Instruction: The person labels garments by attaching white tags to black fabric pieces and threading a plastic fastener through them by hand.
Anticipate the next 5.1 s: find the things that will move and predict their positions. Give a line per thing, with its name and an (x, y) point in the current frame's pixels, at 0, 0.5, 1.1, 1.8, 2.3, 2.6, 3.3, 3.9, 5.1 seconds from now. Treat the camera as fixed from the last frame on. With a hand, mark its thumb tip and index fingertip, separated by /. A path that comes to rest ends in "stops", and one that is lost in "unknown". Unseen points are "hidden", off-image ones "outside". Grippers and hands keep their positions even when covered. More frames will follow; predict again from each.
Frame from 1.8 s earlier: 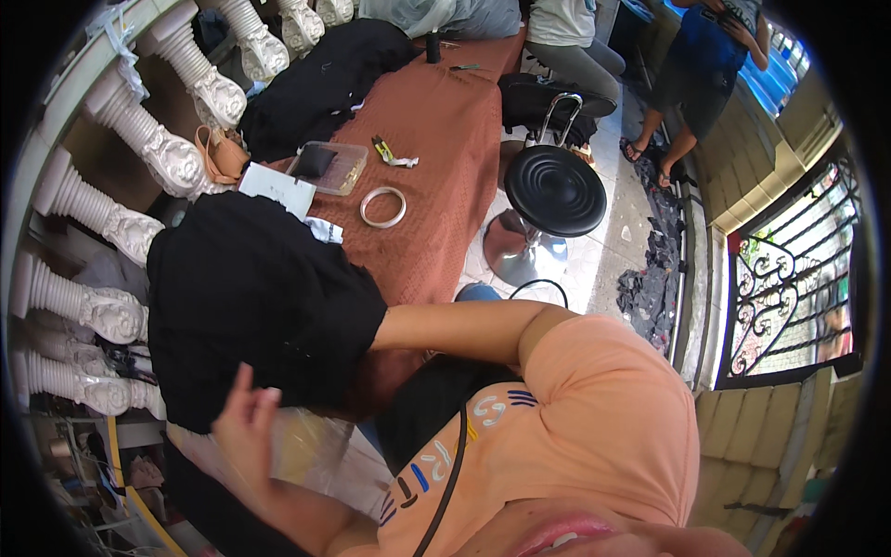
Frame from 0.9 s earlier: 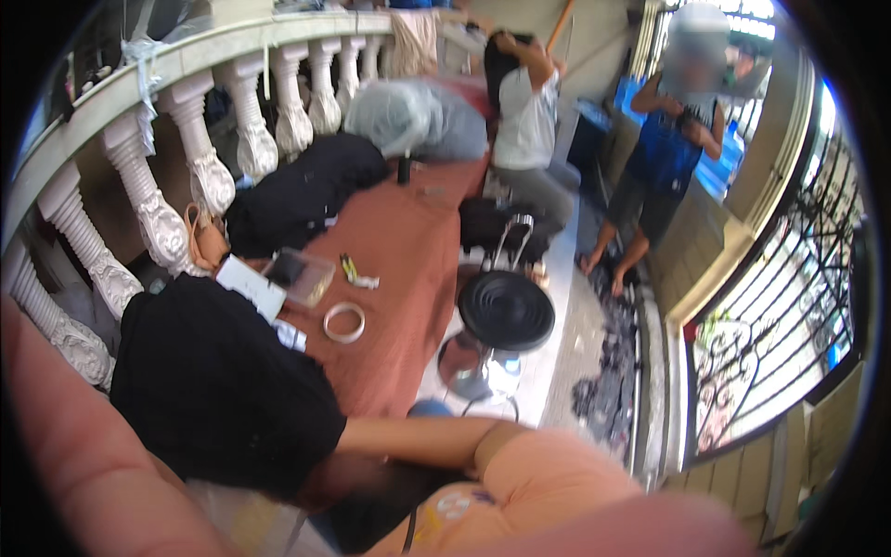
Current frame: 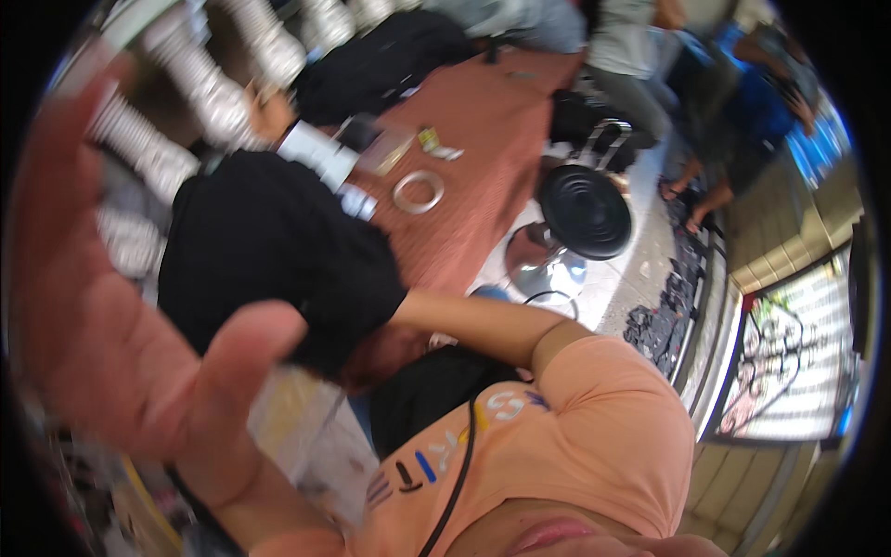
black garment: (278, 251) (245, 291) (239, 297) hidden hidden hidden (241, 311) stops
small white tag: hidden (292, 291) (274, 254) hidden hidden hidden hidden (267, 322) (270, 327)
left hand: (291, 282)/(197, 136) (294, 356)/(302, 349) (262, 340)/(276, 336) (264, 340)/(257, 319) (249, 337)/(246, 313) (275, 334)/(263, 302) (275, 333)/(269, 311) (272, 324)/(264, 313) (268, 327)/(260, 315)
right hand: (348, 295)/(336, 291) (322, 277)/(307, 276) (295, 250)/(276, 248) unknown

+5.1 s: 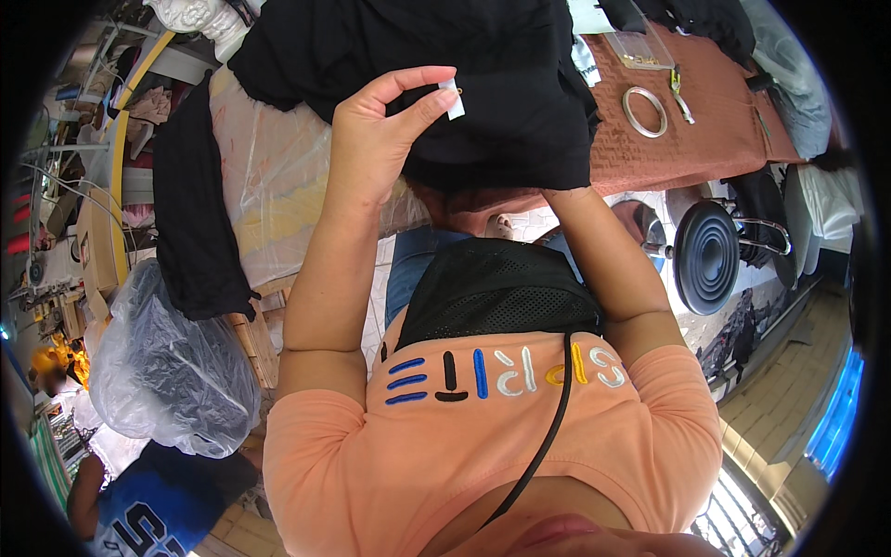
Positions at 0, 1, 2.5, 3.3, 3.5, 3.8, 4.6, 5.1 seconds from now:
black garment: (432, 53) (433, 54) (439, 56) (438, 55) (447, 50) (431, 78) (431, 82) (437, 83)
small white tag: (452, 97) (454, 97) (460, 109) (458, 108) (457, 88) (445, 128) (455, 128) (453, 128)
thin needle with thread: hidden hidden hidden hidden hidden hidden (482, 82) (506, 94)
left hand: (453, 96)/(449, 75) (453, 100)/(449, 82) (456, 103)/(457, 86) (455, 105)/(455, 87) (456, 88)/(458, 72) (446, 126)/(447, 115) (456, 125)/(458, 111) (453, 123)/(456, 109)

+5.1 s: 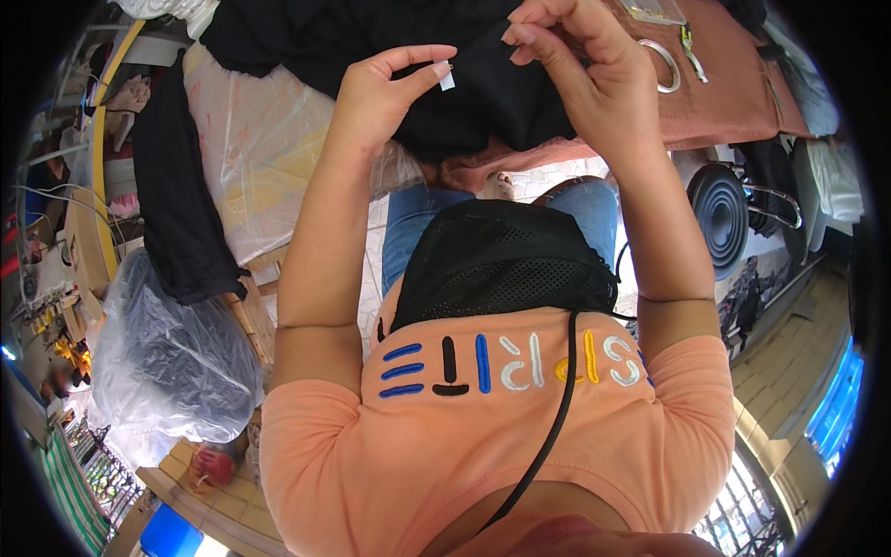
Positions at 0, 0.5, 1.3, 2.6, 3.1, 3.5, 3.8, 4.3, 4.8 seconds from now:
small white tag: (445, 75) (430, 72) (435, 72) (428, 99) (423, 93) (420, 90) (420, 85) (423, 84) (439, 93)
thin needle with thread: (507, 31) hidden hidden hidden hidden hidden hidden hidden (456, 93)
left hand: (445, 70)/(448, 55) (425, 64)/(427, 50) (420, 71)/(413, 57) (438, 97)/(435, 78) (431, 94)/(433, 74) (426, 91)/(428, 71) (423, 82)/(424, 64) (425, 79)/(426, 62) (437, 92)/(442, 71)
right hand: (532, 28)/(523, 21) (588, 20)/(593, 8) (538, 42)/(533, 28) (560, 57)/(557, 38) (612, 58)/(614, 36) (667, 88)/(684, 68) (681, 110)/(705, 97) (530, 171)/(509, 176) (492, 101)/(471, 86)

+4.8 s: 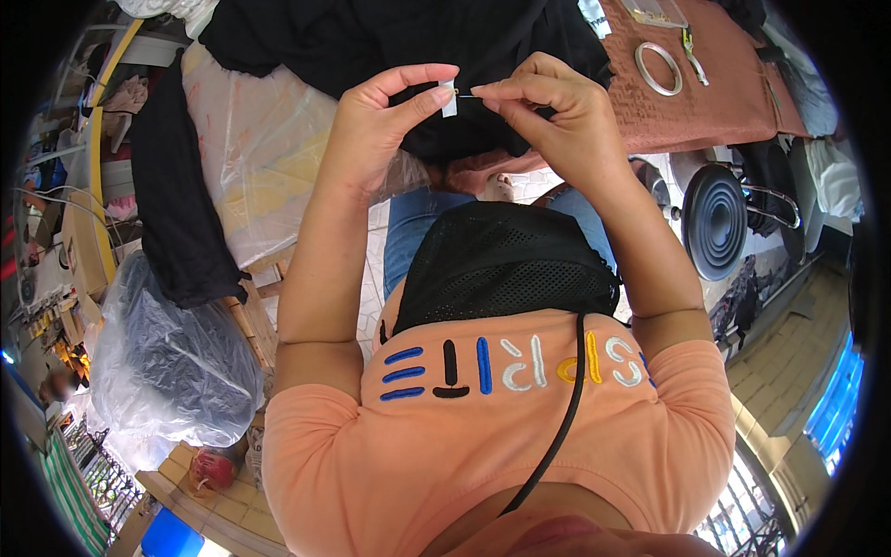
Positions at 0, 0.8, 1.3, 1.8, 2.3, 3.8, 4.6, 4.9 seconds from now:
thin needle with thread: (466, 96) (469, 93) (468, 93) (466, 92) hidden (498, 92) (469, 88) (469, 88)
right hand: (501, 105)/(481, 89) (503, 106)/(482, 89) (501, 105)/(484, 89) (482, 97)/(479, 83) (482, 47)/(477, 42) (522, 88)/(508, 77) (502, 99)/(487, 83) (502, 100)/(486, 84)

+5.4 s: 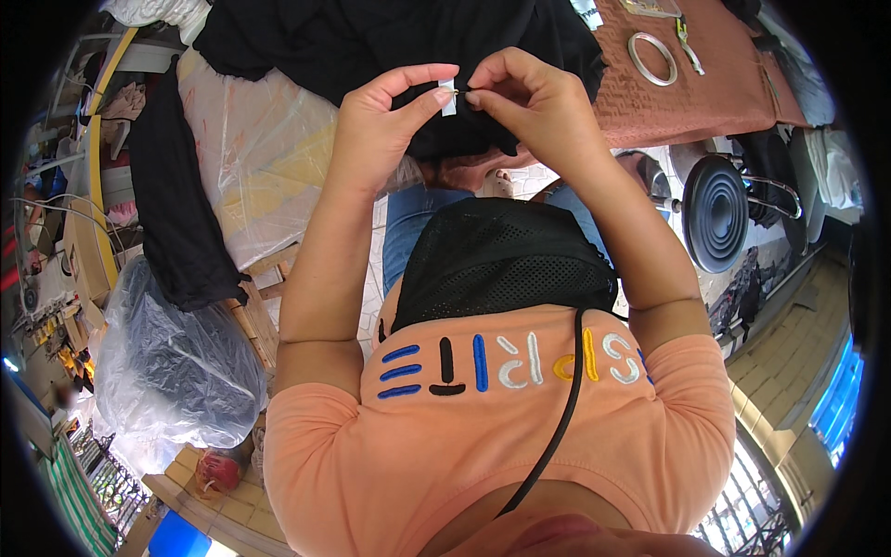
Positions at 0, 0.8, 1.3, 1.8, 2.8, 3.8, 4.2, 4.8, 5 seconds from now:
black garment: (418, 32) (420, 33) outside outside (388, 26) (427, 29) stops
small white tag: (448, 96) (432, 93) (442, 101) (426, 92) (429, 91) (446, 98) (447, 98) (451, 106) (453, 106)
left hand: (448, 96)/(450, 73) (432, 92)/(435, 76) (444, 98)/(455, 81) (431, 92)/(435, 75) (430, 93)/(436, 74) (449, 111)/(451, 81) stops
right hand: (477, 98)/(474, 83) outside outside outside (641, 1)/outside (497, 107)/(478, 92) (498, 107)/(479, 93) (487, 103)/(483, 93) (476, 102)/(475, 91)

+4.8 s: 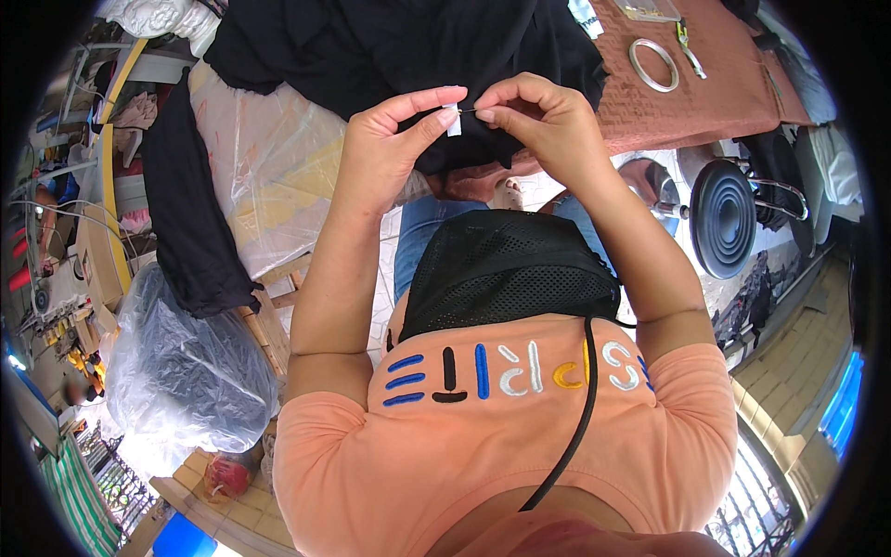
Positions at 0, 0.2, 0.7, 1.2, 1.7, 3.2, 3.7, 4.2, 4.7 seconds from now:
black garment: (429, 45) (429, 40) outside outside outside (431, 37) (435, 58) (437, 44) (433, 45)
small white tag: (452, 117) (454, 117) (450, 103) (445, 90) (449, 91) (457, 88) (449, 87) (472, 85) (472, 89)
left hand: (450, 119)/(455, 94) (452, 117)/(454, 94) (441, 81)/(439, 65) (446, 89)/(447, 70) (453, 91)/(456, 72) (460, 81)/(459, 75) (452, 79)/(452, 71) (469, 95)/(473, 74) (479, 106)/(481, 80)
right hand: (488, 114)/(483, 104) (476, 113)/(475, 102) (457, 81)/(455, 61) (474, 28)/(488, 6) (592, 14)/outside (716, 22)/outside unknown

